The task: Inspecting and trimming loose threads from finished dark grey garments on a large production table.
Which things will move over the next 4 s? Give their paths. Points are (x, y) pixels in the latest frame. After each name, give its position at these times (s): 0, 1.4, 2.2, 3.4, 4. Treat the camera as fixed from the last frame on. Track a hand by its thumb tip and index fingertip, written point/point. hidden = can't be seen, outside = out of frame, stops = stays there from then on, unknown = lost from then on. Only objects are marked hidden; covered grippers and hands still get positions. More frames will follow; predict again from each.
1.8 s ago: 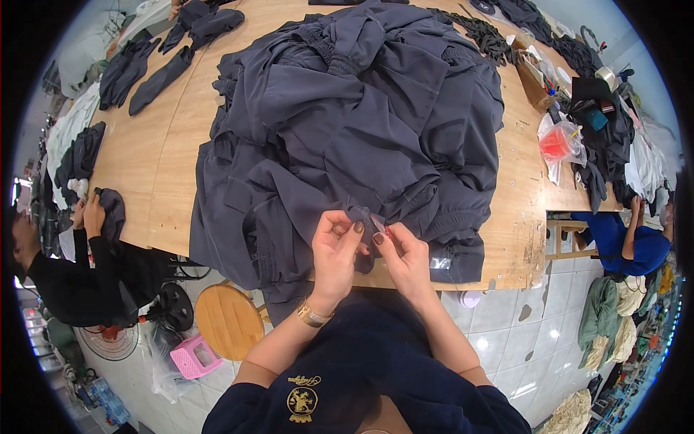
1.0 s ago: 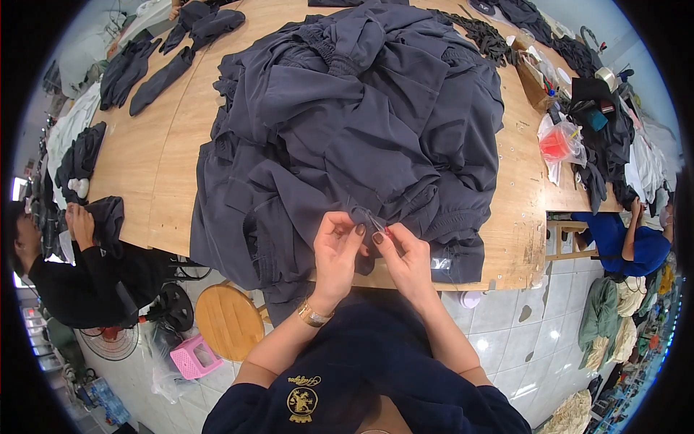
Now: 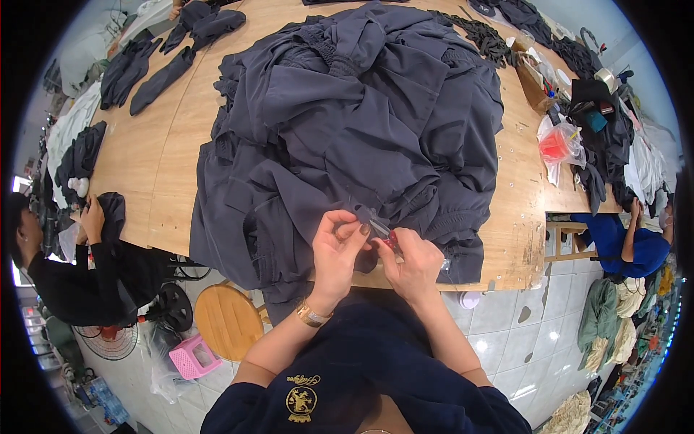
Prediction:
red thread snips: hidden (402, 190) (420, 193) (341, 218) (340, 218)
dark grey shorts: (352, 163) (325, 185) (316, 156) (318, 148) (318, 147)
left hand: (364, 229)/(353, 218) (278, 225)/(285, 260) (262, 219)/(281, 207) (308, 219)/(285, 197) (313, 221)/(283, 199)

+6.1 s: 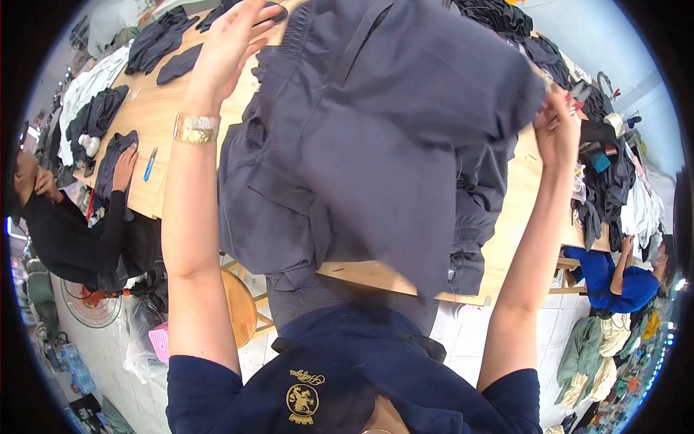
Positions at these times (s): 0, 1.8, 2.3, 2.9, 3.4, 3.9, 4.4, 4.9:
red thread snips: (570, 102) (447, 181) (502, 230) (382, 216) stops
dark grey shorts: (396, 119) (382, 131) (382, 133) (368, 132) stops
left hand: (227, 8)/(261, 4) (339, 229)/(324, 212) (333, 201)/(340, 209) (329, 200)/(343, 208) (335, 206)/(352, 206) (336, 207)/(354, 208) (337, 208)/(356, 210) (333, 203)/(351, 204)
right hand: (553, 95)/(550, 86) (435, 178)/(439, 181) (485, 207)/(486, 224) (372, 220)/(391, 226) (367, 224)/(385, 224) (366, 221)/(390, 226) stops

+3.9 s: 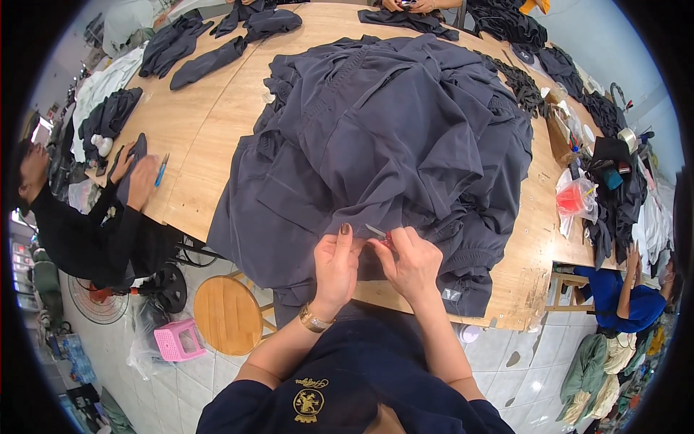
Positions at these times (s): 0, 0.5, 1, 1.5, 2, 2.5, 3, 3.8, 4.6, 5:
red thread snips: (385, 238) (383, 235) (385, 239) (383, 238) (384, 233) (369, 249) (381, 248) (383, 240) (384, 236) (385, 235)
right hand: (371, 241)/(395, 247) (372, 240)/(393, 244) (375, 245)/(396, 245) (371, 244)/(393, 245) (373, 239)/(393, 241) (382, 244)/(372, 225) (375, 237)/(378, 223) (373, 245)/(387, 241) stops

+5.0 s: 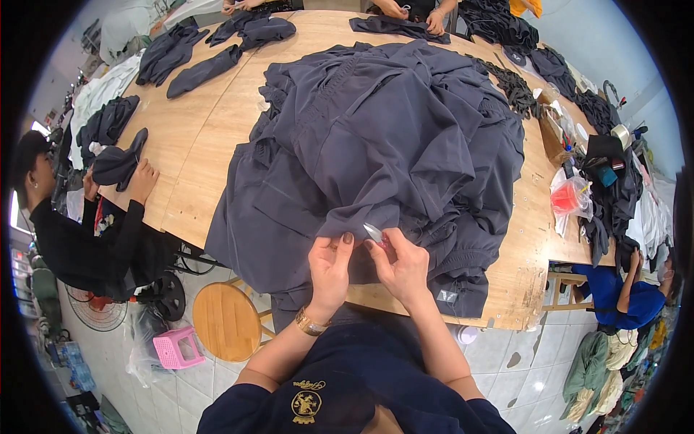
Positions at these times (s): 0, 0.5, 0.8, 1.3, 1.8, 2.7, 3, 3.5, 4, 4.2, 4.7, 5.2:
red thread snips: (380, 238) (381, 237) (381, 237) (378, 251) (377, 255) (366, 257) (381, 257) (390, 249) (440, 214) (439, 212) (414, 224) (403, 227)
left hand: (346, 236)/(351, 221) (342, 231)/(349, 217) (343, 233)/(347, 218) (333, 238)/(347, 231) (339, 234)/(354, 235) (339, 240)/(351, 243) (337, 233)/(354, 236) (341, 236)/(346, 228) (379, 223)/(370, 190) (376, 211)/(374, 206) (368, 203)/(370, 192) (375, 205)/(379, 188)
right hand: (370, 242)/(383, 242) (371, 242)/(384, 244) (369, 242)/(384, 244) (364, 241)/(372, 229) (368, 241)/(371, 229) (371, 249)/(374, 232) (375, 246)/(381, 233) (383, 239)/(386, 228) (421, 213)/(411, 218) (422, 213)/(414, 217) (413, 223)/(414, 224) (392, 236)/(409, 224)

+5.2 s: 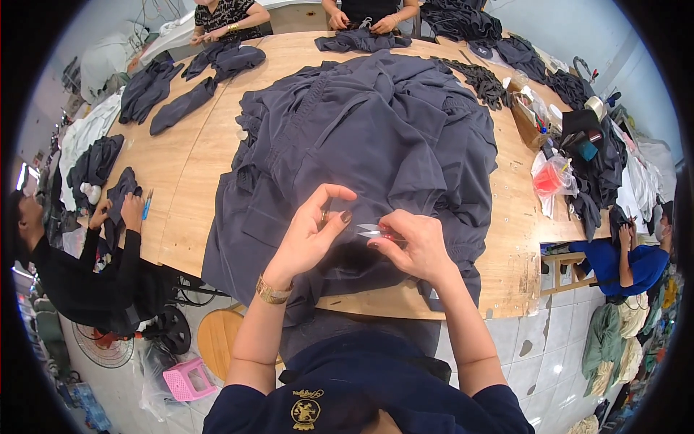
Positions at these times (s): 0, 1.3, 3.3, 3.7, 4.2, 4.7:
left hand: (350, 215)/(352, 199) (346, 205)/(351, 192) stops

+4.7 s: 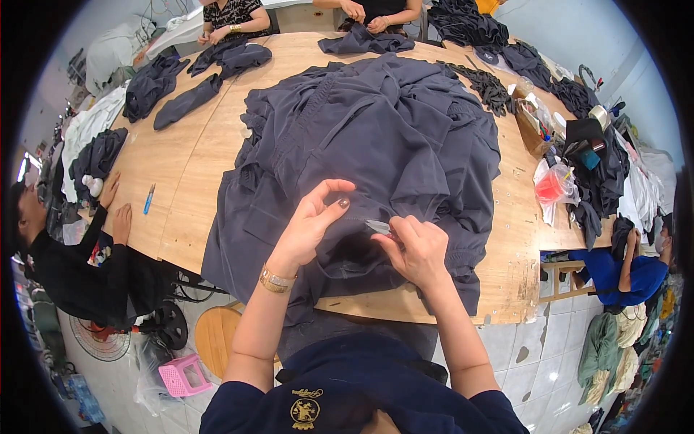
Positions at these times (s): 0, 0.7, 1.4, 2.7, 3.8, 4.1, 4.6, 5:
red thread snips: (387, 230) (406, 230) (405, 236) (368, 263) (365, 263) (369, 263) (370, 264) (364, 265)
dark grey shorts: (355, 170) (352, 182) (352, 189) (347, 177) stops
left hand: (348, 202)/(353, 190) (346, 211)/(347, 195) (337, 281)/(336, 278) (335, 263)/(340, 251) (343, 269)/(345, 257) (342, 269)/(344, 258) (328, 261)/(327, 245) (332, 264)/(328, 247)
right hand: (378, 237)/(394, 229) (380, 232)/(384, 236) (384, 241)/(387, 250) (360, 271)/(373, 265) (357, 274)/(374, 268) (358, 271)/(375, 267) (361, 272)/(376, 271) (356, 275)/(372, 271)

